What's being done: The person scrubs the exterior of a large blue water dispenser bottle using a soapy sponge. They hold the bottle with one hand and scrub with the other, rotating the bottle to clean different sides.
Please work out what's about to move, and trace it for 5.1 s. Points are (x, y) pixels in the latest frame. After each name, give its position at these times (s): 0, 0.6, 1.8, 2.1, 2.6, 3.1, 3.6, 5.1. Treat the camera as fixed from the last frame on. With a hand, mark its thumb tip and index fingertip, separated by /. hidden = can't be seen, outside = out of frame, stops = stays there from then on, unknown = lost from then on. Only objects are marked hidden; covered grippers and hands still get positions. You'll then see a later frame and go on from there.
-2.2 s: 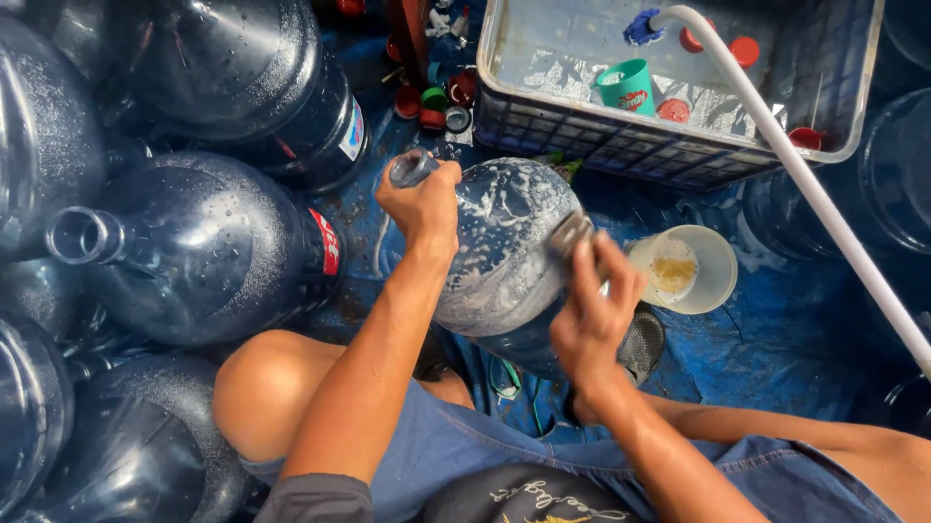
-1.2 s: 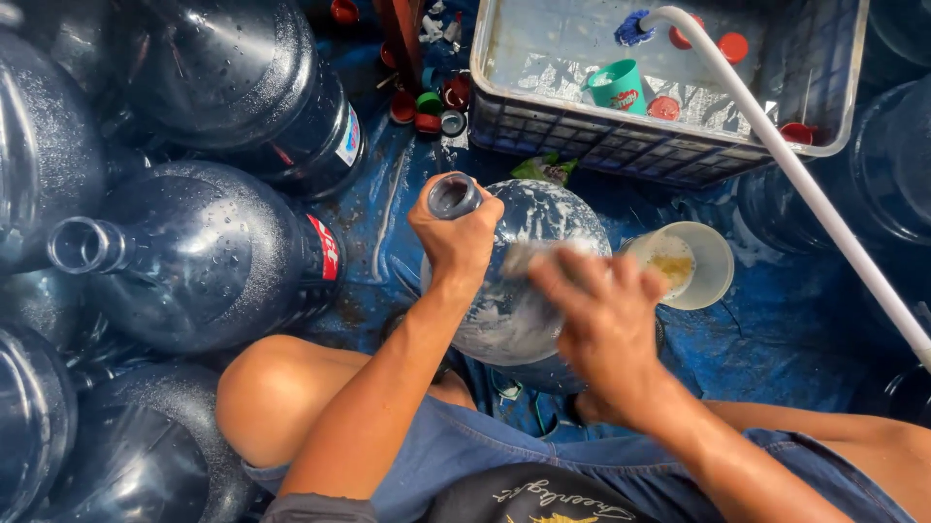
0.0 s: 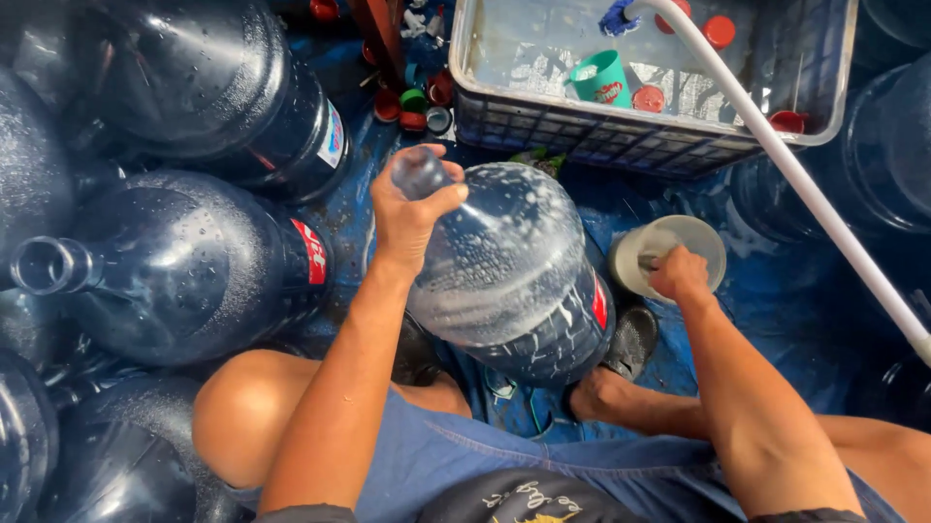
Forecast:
large soapy blue water bottle: (506, 264) (487, 260) (501, 293) (499, 294) (506, 298) (501, 286) (493, 283) (508, 322)
flat scrubbing sponge: (650, 263) (539, 292) (530, 262) (524, 278) (516, 265) (594, 235) (549, 291) (543, 234)
left hand: (469, 192)/(444, 155) (438, 179)/(416, 159) (494, 223)/(489, 207) (499, 225)/(491, 209) (535, 206)/(516, 200) (490, 190)/(456, 176) (480, 208)/(467, 190) (523, 265)/(521, 164)
right hand: (649, 266)/(665, 267) (558, 323)/(540, 296) (593, 325)/(529, 259) (590, 340)/(524, 278) (577, 310)/(518, 268) (617, 277)/(600, 228) (575, 328)/(555, 300) (563, 268)/(539, 224)

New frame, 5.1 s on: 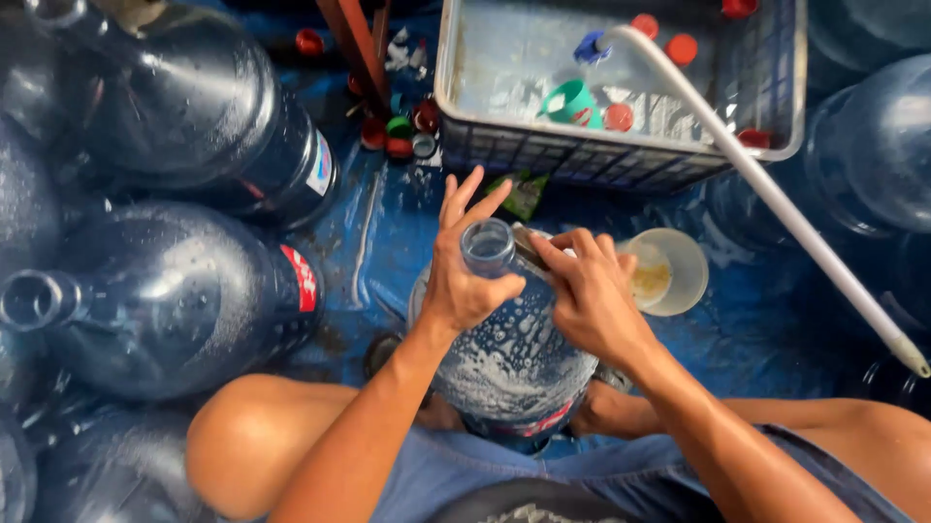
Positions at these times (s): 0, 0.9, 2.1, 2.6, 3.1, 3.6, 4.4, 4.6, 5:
large soapy blue water bottle: (503, 337) (498, 312) (509, 317) (500, 292) (495, 269) stops
flat scrubbing sponge: (532, 250) (569, 270) (579, 235) (635, 272) (565, 272) (597, 277) (566, 310) (570, 309) (544, 311)
left hand: (515, 280)/(509, 183) (471, 286)/(461, 241) (492, 287)/(481, 182) (454, 232)/(430, 211) (425, 214)/(395, 206) (418, 224)/(391, 217) (415, 222)/(389, 218) (414, 220)/(391, 219) (407, 217)/(377, 216)
right hand: (553, 282)/(528, 241) (600, 309)/(574, 277) (605, 259)/(576, 225) (633, 272)/(642, 271) (565, 307)/(576, 267) (585, 308)/(591, 274) (547, 339)/(570, 303) (546, 338)/(578, 298) (517, 347)/(544, 305)

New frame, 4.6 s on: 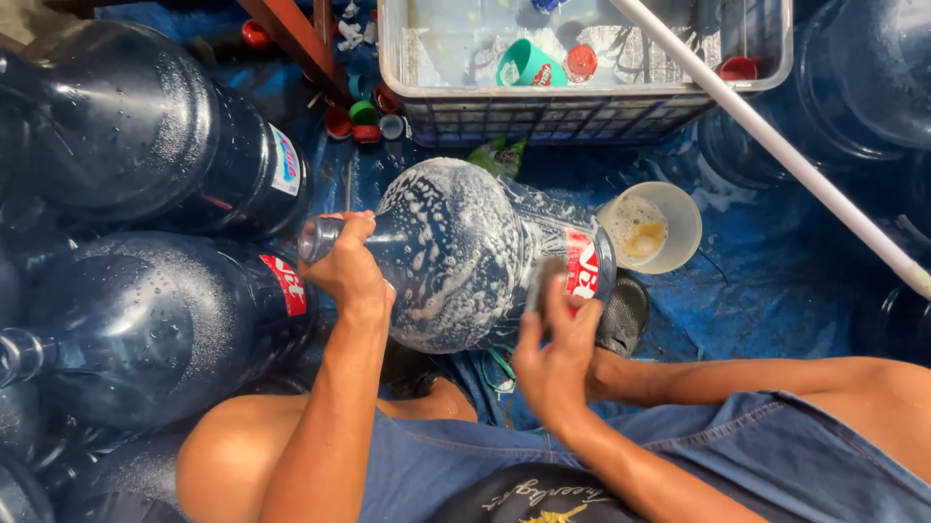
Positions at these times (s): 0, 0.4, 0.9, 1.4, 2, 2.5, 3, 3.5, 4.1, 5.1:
large soapy blue water bottle: (468, 257) (464, 253) (455, 248) (456, 244) (456, 252) (467, 258) (471, 257) (457, 248) (456, 253) (432, 239)
flat scrubbing sponge: (550, 285) (521, 293) (530, 279) (569, 306) (580, 289) (590, 221) (583, 235) (578, 303) (594, 286) (563, 221)
left hand: (370, 217)/(345, 220) (364, 215)/(332, 219) (357, 227)/(318, 232) (356, 206)/(307, 221) (360, 210)/(309, 218) (378, 218)/(346, 223) (381, 214)/(353, 216) (368, 208)/(333, 216) (361, 214)/(331, 217) (331, 183)/(291, 199)
right hand: (529, 317)/(556, 273) (498, 332)/(518, 287) (525, 315)/(529, 277) (556, 334)/(576, 299) (559, 311)/(585, 279) (573, 246)/(575, 227) (568, 247)/(580, 219) (563, 331)/(586, 296) (579, 317)/(600, 278) (577, 264)/(569, 228)

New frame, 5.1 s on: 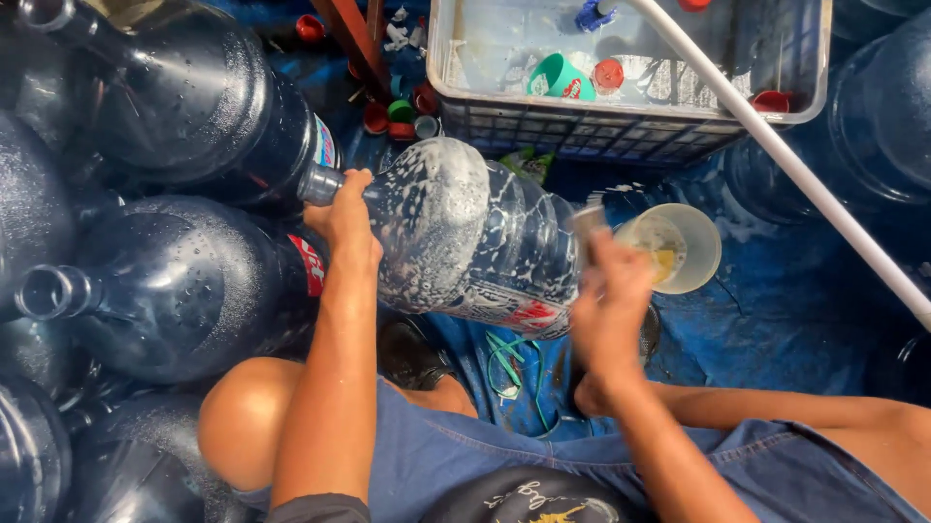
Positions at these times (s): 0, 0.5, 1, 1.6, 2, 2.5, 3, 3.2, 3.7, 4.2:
large soapy blue water bottle: (458, 237) (462, 236) (465, 249) (460, 239) (464, 253) (479, 247) (476, 250) (478, 251) (478, 254) (476, 264)
flat scrubbing sponge: (589, 231) (511, 233) (519, 180) (517, 235) (529, 202) (545, 187) (538, 194) (537, 187) (543, 198) (546, 210)
left hand: (371, 172)/(331, 183) (377, 182)/(341, 185) (382, 185)/(349, 184) (370, 186)/(329, 191) (383, 187)/(356, 178) (415, 211)/(384, 176) (411, 221)/(379, 189) (414, 217)/(382, 186) (395, 200)/(369, 180) (394, 199)/(366, 190)
right hand: (598, 274)/(594, 238) (495, 273)/(513, 225) (538, 206)/(521, 168) (538, 272)/(519, 235) (551, 235)/(530, 192) (551, 222)/(549, 182) (546, 223)/(547, 189) (534, 218)/(532, 185) (562, 226)/(544, 185) (563, 241)/(548, 200)

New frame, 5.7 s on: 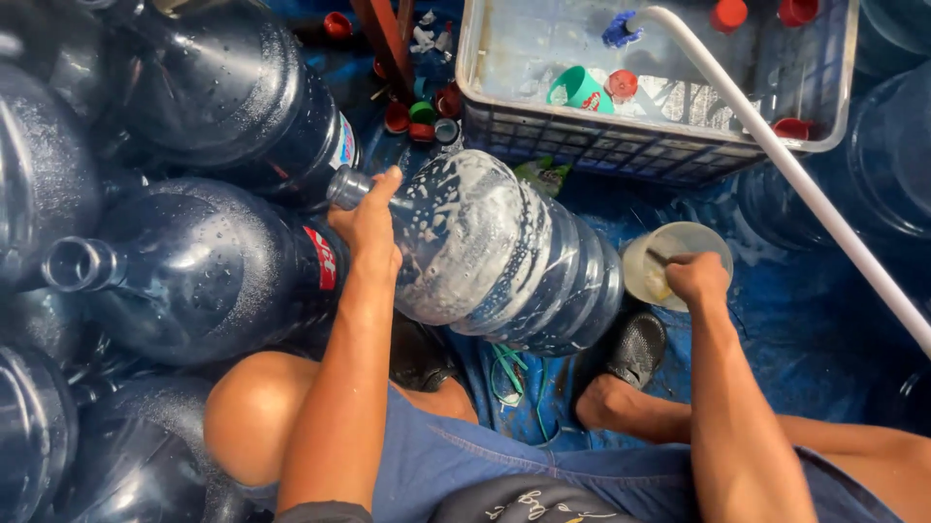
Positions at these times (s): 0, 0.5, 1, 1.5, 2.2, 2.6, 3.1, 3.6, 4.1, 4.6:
large soapy blue water bottle: (487, 250) (476, 266) (473, 267) (498, 259) (494, 271) (475, 271) (472, 274) (485, 250) (477, 264) (476, 252)
flat scrubbing sponge: (662, 260) (542, 284) (540, 272) (563, 295) (559, 213) (539, 293) (538, 289) (539, 303) (573, 255) (562, 246)
left hand: (403, 169)/(373, 177) (413, 191)/(389, 173) (419, 194)/(394, 173) (447, 208)/(419, 179) (442, 227)/(417, 187) (418, 185)/(391, 167) (415, 196)/(387, 174) (421, 205)/(398, 175) (427, 220)/(397, 182) (420, 203)/(392, 170)
right hand: (673, 268)/(665, 261) (569, 316)/(543, 288) (574, 319)/(547, 276) (534, 326)/(566, 294) (574, 235)/(561, 202) (562, 328)/(548, 292) (549, 333)/(541, 297) (533, 328)/(538, 308) (583, 289)/(586, 247) (575, 279)/(571, 236)

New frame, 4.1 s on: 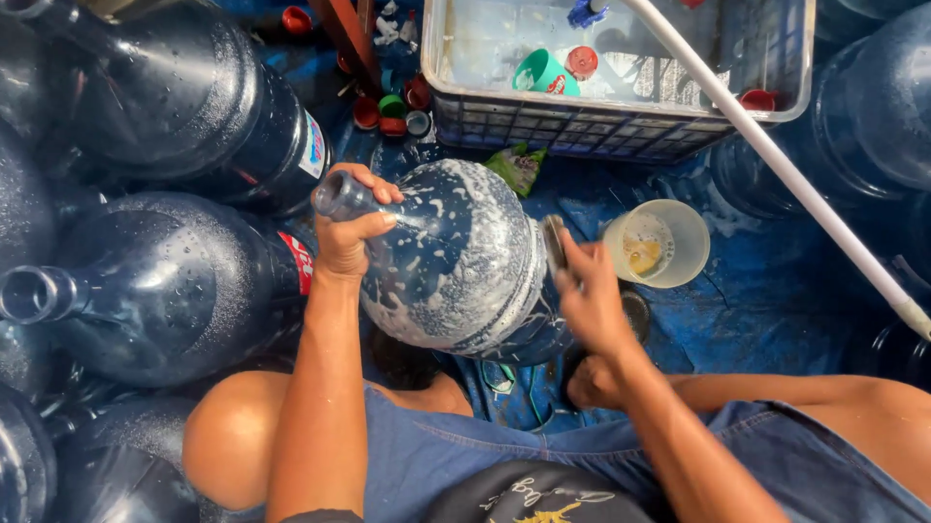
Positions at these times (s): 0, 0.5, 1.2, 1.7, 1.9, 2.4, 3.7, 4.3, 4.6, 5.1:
large soapy blue water bottle: (458, 261) (456, 250) (469, 268) (471, 264) (468, 265) (469, 259) (467, 250) (460, 240) (463, 245) (484, 232)
flat scrubbing sponge: (554, 244) (542, 237) (525, 291) (504, 306) (532, 212) (616, 246) (535, 192) (550, 262) (546, 204) (569, 193)
left hand: (403, 221)/(369, 185) (395, 205)/(364, 172) (387, 198)/(355, 185) (370, 202)/(325, 212) (382, 204)/(330, 215) (356, 213)/(336, 224) (368, 199)/(340, 200) (353, 198)/(323, 200) (371, 188)/(339, 184) (412, 195)/(386, 179)
right hand: (566, 277)/(566, 235) (557, 269)/(550, 226) (541, 334)/(534, 289) (513, 339)/(512, 300) (544, 247)/(540, 208) (627, 273)/(621, 240) (538, 235)/(539, 202) (567, 302)/(554, 260) (571, 246)/(555, 202) (576, 225)/(570, 185)

